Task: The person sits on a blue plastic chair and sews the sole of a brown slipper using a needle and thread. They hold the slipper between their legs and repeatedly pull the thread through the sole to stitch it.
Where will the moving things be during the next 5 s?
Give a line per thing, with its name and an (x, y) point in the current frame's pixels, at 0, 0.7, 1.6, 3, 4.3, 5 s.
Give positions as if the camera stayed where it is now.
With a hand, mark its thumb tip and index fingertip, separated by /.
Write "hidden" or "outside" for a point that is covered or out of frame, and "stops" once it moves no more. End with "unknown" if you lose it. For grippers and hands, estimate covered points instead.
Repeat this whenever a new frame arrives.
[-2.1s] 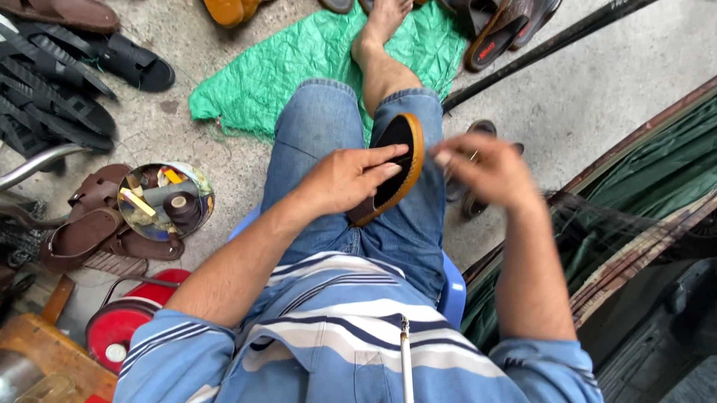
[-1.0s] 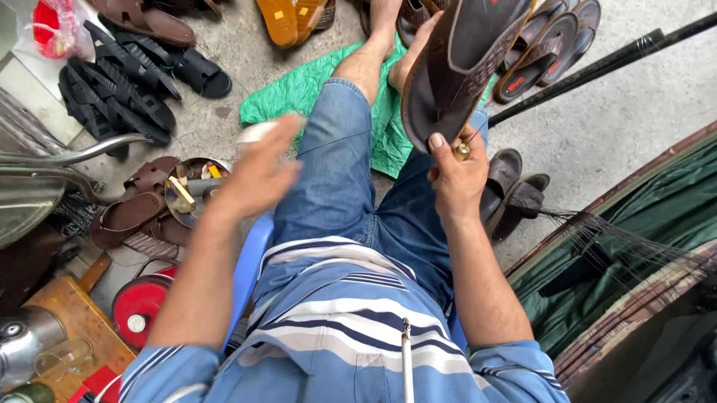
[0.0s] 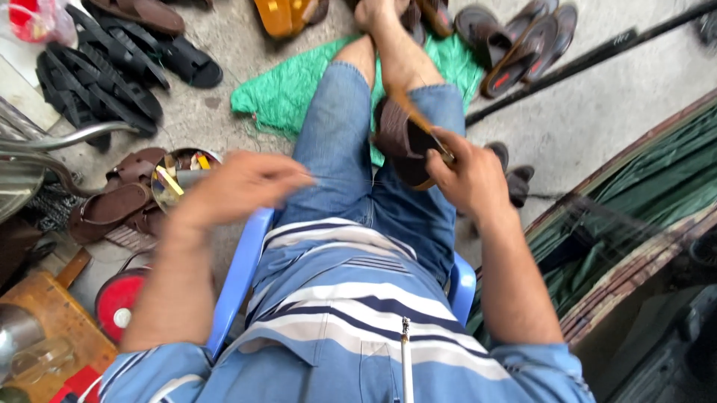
brown slipper with tan sole: (406, 137) (401, 125) (406, 118) (421, 120) (410, 122) (407, 120)
brass-collared stitching awl: (444, 152) (417, 82) (442, 133) (443, 136) (421, 151) (459, 153)
dark sewing thread: hidden hidden (334, 144) (335, 125) (396, 126) (420, 138)
left hand: (300, 179)/(312, 179) (404, 152)/(400, 133) (417, 140)/(420, 134) (418, 124)/(426, 114) (401, 150)/(404, 107) (389, 151)/(395, 153)
right hand: (432, 156)/(435, 134) (407, 92)/(427, 104) (450, 142)/(434, 129) (446, 142)/(438, 135) (418, 149)/(410, 137) (431, 149)/(430, 143)

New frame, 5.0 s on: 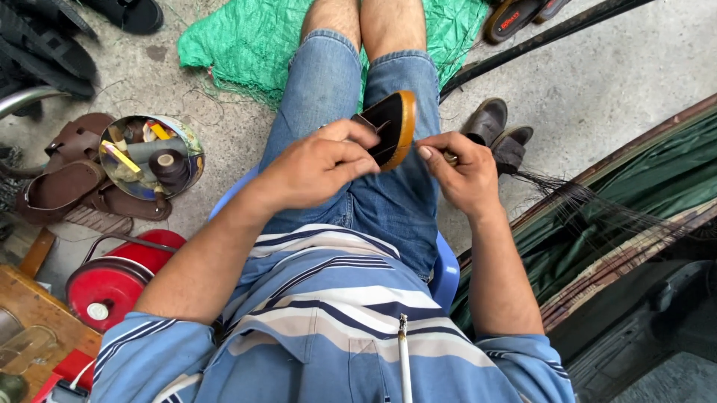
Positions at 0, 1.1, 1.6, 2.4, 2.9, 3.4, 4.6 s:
brown slipper with tan sole: (387, 130) (377, 134) (384, 121) (399, 125) (403, 125) (392, 124) (387, 128)
brass-collared stitching awl: (450, 158) (426, 143) (422, 137) (429, 139) (425, 143) (462, 153) (452, 153)
dark sewing thread: (403, 144) (314, 92) (306, 113) (393, 144) (311, 114) (311, 109) (331, 82)
left hand: (363, 170)/(372, 170) (200, 90)/(155, 30) (400, 148)/(402, 142) (382, 145)/(374, 141) (399, 139)/(430, 116) (393, 151)/(416, 111) (373, 168)/(389, 154)
right hand: (417, 152)/(416, 144) (445, 162)/(425, 142) (439, 154)/(418, 137) (438, 152)/(427, 141) (441, 168)/(426, 144) (439, 148)/(439, 141) (421, 150)/(420, 144)

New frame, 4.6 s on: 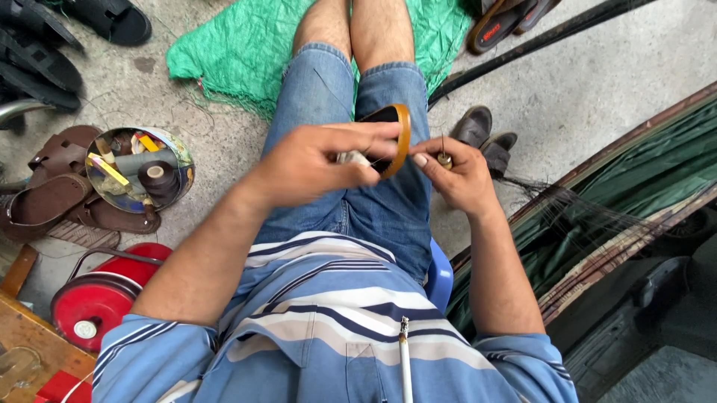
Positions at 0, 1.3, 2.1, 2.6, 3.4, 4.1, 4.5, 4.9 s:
brass-collared stitching awl: (445, 159) (414, 143) (422, 144) (419, 144) (444, 157) (446, 130) (462, 151) (448, 160)
dark sewing thread: (327, 92) (314, 102) (307, 99) (308, 104) (305, 110) (313, 91) (386, 150) (410, 156)
left hand: (371, 175)/(386, 161) (400, 154)/(400, 149) (379, 158)/(376, 155) (403, 154)/(420, 127) (379, 170)/(392, 115) (370, 141)/(376, 110) (360, 166)/(370, 160) (385, 164)/(394, 139)
right hand: (415, 156)/(414, 150) (435, 162)/(414, 144) (431, 157)/(420, 148) (432, 164)/(420, 149) (426, 155)/(422, 166) (425, 130)/(422, 129) (447, 134)/(461, 102) (417, 157)/(415, 153)

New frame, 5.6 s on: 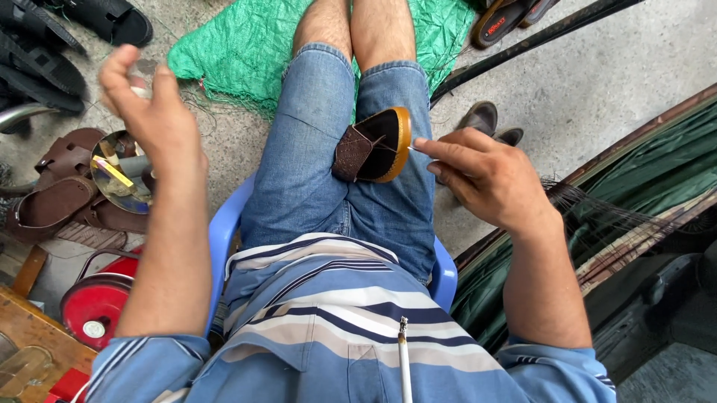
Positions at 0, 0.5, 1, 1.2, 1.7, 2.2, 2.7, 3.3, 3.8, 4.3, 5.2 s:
brown slipper with tan sole: (373, 146) (381, 132) (383, 133) (385, 132) (394, 161) (390, 152) (386, 158) (382, 162) (379, 162) (385, 161) (381, 154)
brass-collared stitching awl: (423, 150) (414, 142) (422, 144) (420, 146) (421, 176) (420, 173) (462, 185) (518, 177) (444, 174) (456, 189) (417, 167)
dark sewing thread: (305, 123) (300, 118) (297, 118) (302, 117) (305, 128) (305, 130) (309, 140) (394, 170) (416, 181) (419, 181) (300, 139)
left hand: (179, 72)/(154, 45) (395, 154)/(396, 145) (412, 154)/(415, 147) (407, 163)/(409, 153) (380, 197)/(378, 194) (397, 182)/(422, 158) (394, 177)/(416, 149) (383, 169)/(392, 155) (376, 233)/(389, 237) (393, 184)/(407, 153) (401, 181)/(397, 172)
right hand: (437, 165)/(420, 138) (436, 154)/(412, 136) (435, 145)/(422, 137) (426, 156)/(418, 144) (431, 192)/(421, 179) (431, 191)/(419, 175) (428, 182)/(430, 175) (524, 145)/(530, 146) (413, 173)/(414, 167) (428, 182)/(427, 178) (438, 182)/(414, 165)

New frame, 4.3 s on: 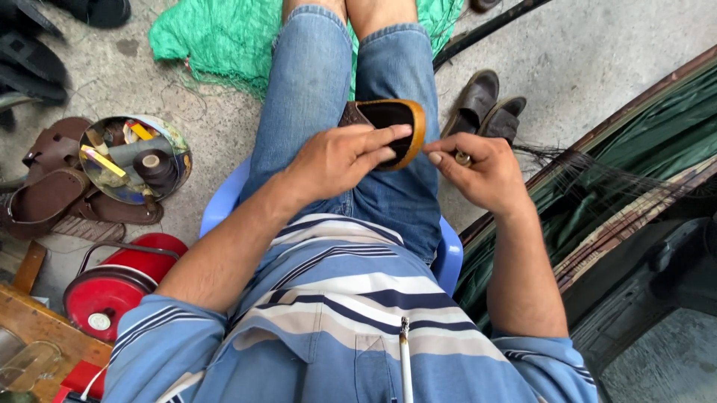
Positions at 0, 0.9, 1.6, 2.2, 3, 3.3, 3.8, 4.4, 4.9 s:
brown slipper with tan sole: (385, 130) (381, 122) (387, 115) (402, 129) (384, 125) (387, 123) (380, 128) (386, 128) (377, 126)
brass-collared stitching awl: (462, 158) (420, 135) (432, 130) (429, 135) (470, 144) (424, 153) (455, 144) (459, 147) (453, 112)
dark sewing thread: (421, 151) (293, 109) (294, 111) (297, 92) (306, 94) (299, 98) (389, 144) (401, 139) (312, 85)
left hand: (394, 155)/(408, 121) (402, 151)/(399, 142) (415, 146)/(416, 141) (402, 139)/(414, 109) (377, 164)/(397, 106) (383, 148)/(390, 114) (365, 163)/(374, 161) (380, 140)/(403, 120) (198, 35)/(192, 19)
right hand: (432, 152)/(430, 147) (442, 150)/(416, 132) (443, 146)/(429, 135) (438, 152)/(428, 138) (450, 145)/(439, 143) (401, 143)/(400, 130) (437, 132)/(447, 99) (424, 140)/(423, 140) (465, 139)/(450, 108)

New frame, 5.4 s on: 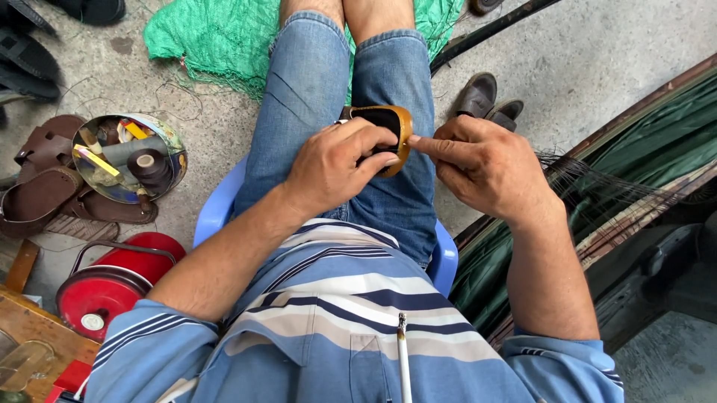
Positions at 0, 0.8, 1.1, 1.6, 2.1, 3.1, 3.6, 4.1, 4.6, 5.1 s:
brown slipper with tan sole: (379, 134) (394, 136) (387, 126) (387, 134) (381, 136) (380, 138) (391, 142) (387, 139) (385, 134) (382, 146)
brass-collared stitching awl: (414, 142) (430, 143) (433, 145) (470, 147) (446, 161) (445, 158) (476, 168) (453, 174) (471, 191) (424, 179)
dark sewing thread: (297, 98) (296, 104) (300, 113) (433, 145) (301, 110) (295, 99) (429, 163) (381, 141) (326, 117) (386, 163)
left hand: (394, 158)/(392, 143) (395, 158)/(393, 155) (413, 145)/(425, 135) (404, 140)/(430, 123) (389, 164)/(409, 123) (365, 164)/(377, 163) (398, 174)/(412, 142) (406, 179)/(405, 131) (414, 191)/(422, 166) (315, 144)/(345, 124)
right hand: (439, 153)/(411, 138) (443, 160)/(428, 145) (437, 160)/(426, 144) (486, 169)/(470, 138) (436, 156)/(429, 155) (424, 147)/(421, 127) (437, 164)/(435, 158) (427, 158)/(423, 156) (437, 184)/(440, 179) (438, 196)/(423, 174)

